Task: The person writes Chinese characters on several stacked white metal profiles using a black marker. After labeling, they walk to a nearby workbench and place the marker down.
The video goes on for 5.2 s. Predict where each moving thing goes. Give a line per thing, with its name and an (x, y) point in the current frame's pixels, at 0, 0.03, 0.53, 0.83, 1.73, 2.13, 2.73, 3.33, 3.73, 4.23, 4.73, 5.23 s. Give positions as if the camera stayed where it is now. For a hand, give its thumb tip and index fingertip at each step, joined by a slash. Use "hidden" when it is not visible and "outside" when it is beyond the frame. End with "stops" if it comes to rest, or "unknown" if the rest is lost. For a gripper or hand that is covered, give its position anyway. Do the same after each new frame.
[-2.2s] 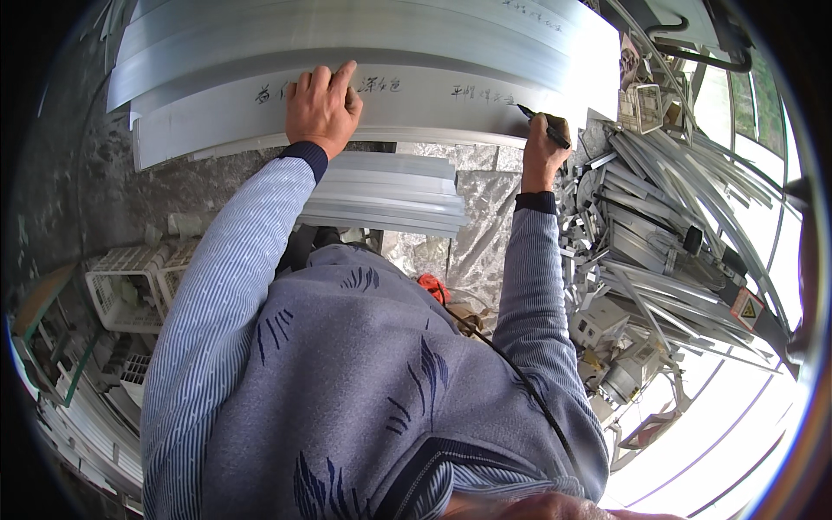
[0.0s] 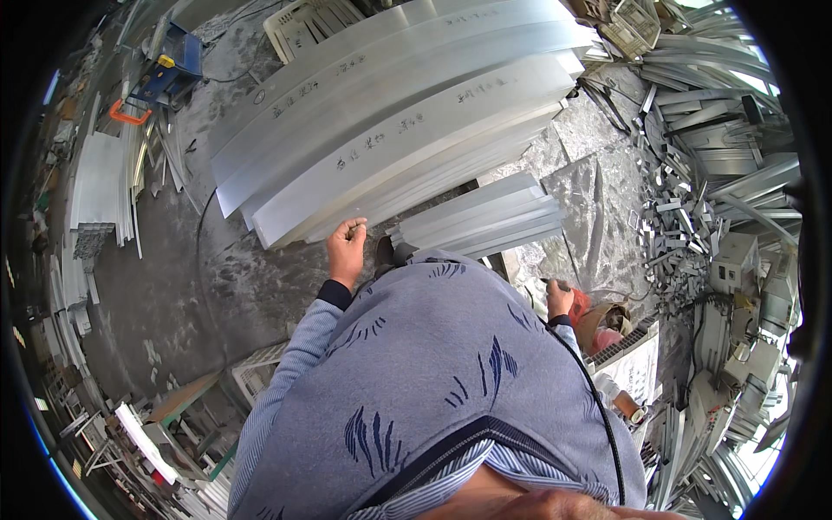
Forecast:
black marker: (554, 283) (554, 280) (559, 186) (549, 185) (551, 274) (566, 198) (497, 212) (486, 223) (480, 230) (461, 218) (505, 257) (527, 277)
black marker cap: hidden hidden hidden hidden hidden hidden (418, 213) (446, 230) (435, 224) hidden hidden hidden
left hand: (362, 227)/(365, 223) (362, 229)/(364, 224) (340, 282)/(338, 281) (340, 316)/(338, 319) (345, 270)/(346, 267) (392, 217)/(384, 173) (447, 223)/(433, 188) (454, 242)/(458, 220) (448, 230)/(443, 225) (454, 211)/(455, 202) (461, 230)/(470, 212) (355, 198)/(363, 195)
right hand: (552, 280)/(550, 285) (551, 275)/(550, 279) (552, 178)/(550, 178) (541, 180)/(539, 179) (551, 268)/(546, 267) (564, 196)/(560, 188) (496, 207)/(488, 199) (465, 225)/(465, 223) (463, 236)/(467, 228) (444, 238)/(444, 231) (443, 244)/(431, 228) (519, 283)/(522, 276)

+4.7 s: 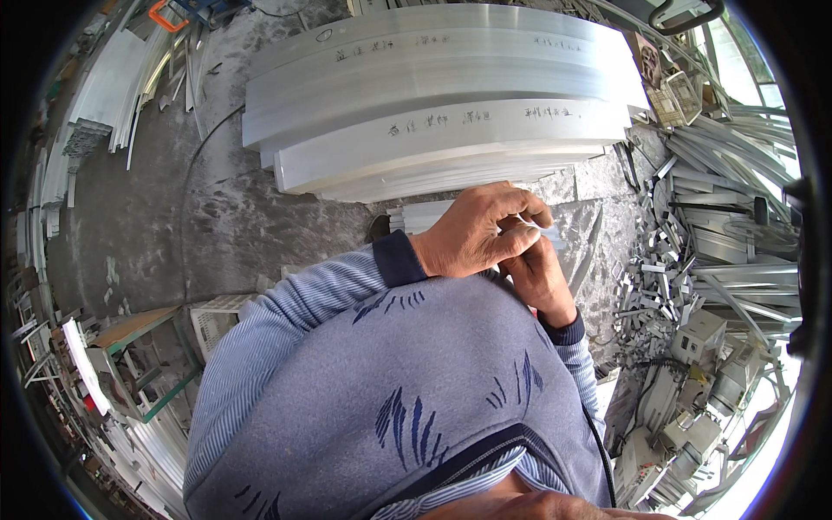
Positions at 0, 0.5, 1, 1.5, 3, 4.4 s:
black marker: (528, 270) (530, 295) (492, 331) (549, 337) (510, 423) (632, 368)
left hand: (535, 237)/(540, 223) (412, 169)/(419, 169) (449, 173)/(454, 176) (511, 237)/(513, 236) (606, 311)/(606, 310) (645, 228)/(642, 226)
right hand: (496, 243)/(487, 224) (522, 298)/(525, 292) (486, 330)/(495, 323) (560, 334)/(563, 324) (520, 422)/(514, 423) (637, 365)/(631, 368)

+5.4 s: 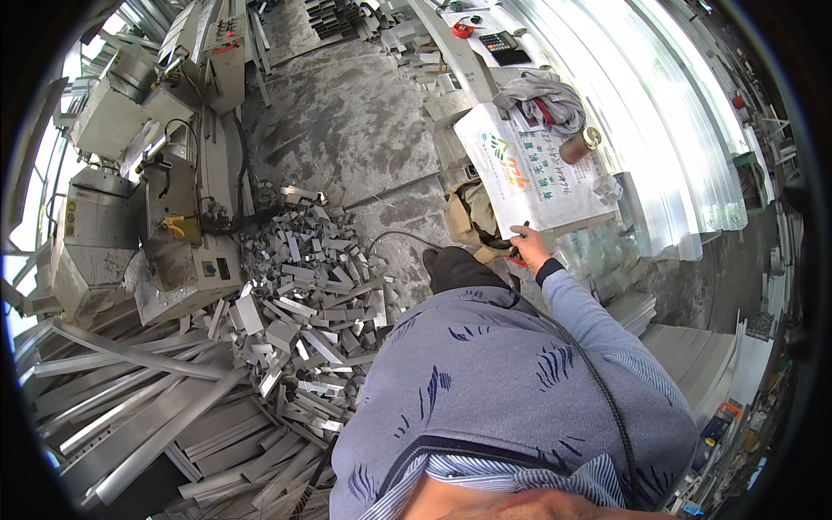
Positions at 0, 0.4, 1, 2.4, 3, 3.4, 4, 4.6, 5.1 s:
black marker: (520, 238) (459, 170) (474, 92) (496, 31) stops
metal triangle square: hidden hidden hidden (442, 4) (442, 4) (442, 4) (442, 5) outside outside
left hand: (366, 366)/(368, 365) (349, 318)/(350, 319) (303, 209)/(305, 212) (284, 80)/(283, 85) (287, 65)/(289, 69) (349, 5)/(349, 7) (426, 8)/(433, 8) outside outside
right hand: (512, 240)/(509, 230) (455, 181)/(453, 169) (469, 103)/(469, 103) (482, 41)/(491, 40) (472, 29)/(480, 22) (455, 26)/(468, 23) (498, 8)/(518, 8) (471, 11)/(472, 5) (457, 22)/(458, 20)

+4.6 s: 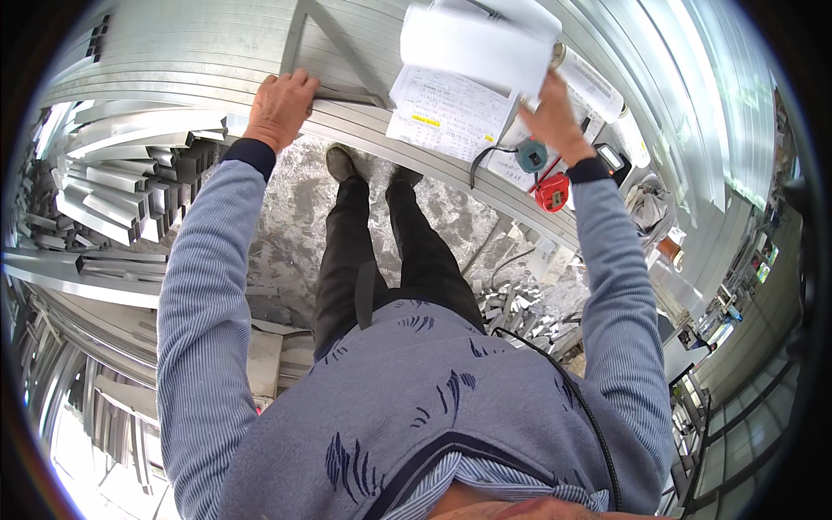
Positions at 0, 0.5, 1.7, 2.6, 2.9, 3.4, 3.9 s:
teal tape measure: (530, 156) (508, 139) (511, 104) (505, 67) stops
red tape measure: (553, 192) (553, 192) (553, 192) (542, 185) (552, 198) (491, 104) (499, 105)
metal triangle square: (325, 65) (324, 56) (417, 71) stops
left hand: (306, 100)/(311, 88) (294, 95)/(304, 80) (379, 102)/(389, 98) (413, 202)/(431, 190) (359, 218)/(368, 204) (355, 235)/(357, 220) (326, 261)/(324, 246)
right hand: (523, 100)/(512, 73) (508, 142)/(496, 120) (496, 112)/(515, 82) (531, 196)/(556, 170) (534, 204)/(568, 182) (484, 126)/(501, 95) (538, 163)/(546, 168)

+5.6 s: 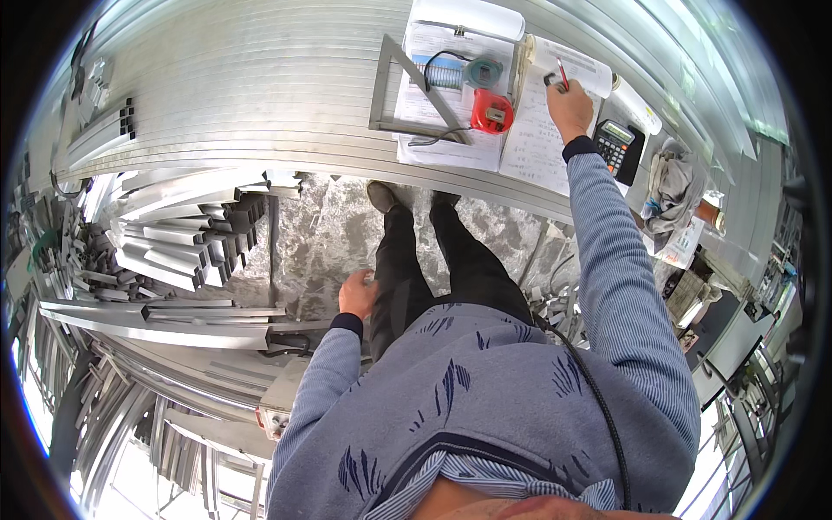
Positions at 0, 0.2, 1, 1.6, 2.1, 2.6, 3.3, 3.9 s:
black marker: (581, 122) (581, 122) (581, 122) (581, 122) (581, 122) (581, 122) (581, 122) (546, 104)
red pen: (563, 74) (510, 37) (509, 82) stops
black dial thickness gauge: (553, 81) (499, 46) (445, 40) stops
black calculator: (612, 144) (612, 144) (612, 144) (603, 144) (607, 144) (610, 127) stops
left hand: (376, 283)/(371, 272) (374, 284)/(369, 273) (370, 277)/(366, 267) (381, 281)/(376, 271) (390, 282)/(386, 272) (393, 281)/(389, 272) stops
right hand: (549, 84)/(558, 87) (500, 49)/(509, 50) (544, 116)/(555, 109) (621, 134)/(621, 121) (626, 125)/(622, 118) (614, 166)/(637, 160) (608, 166)/(625, 163) (536, 123)/(543, 124)

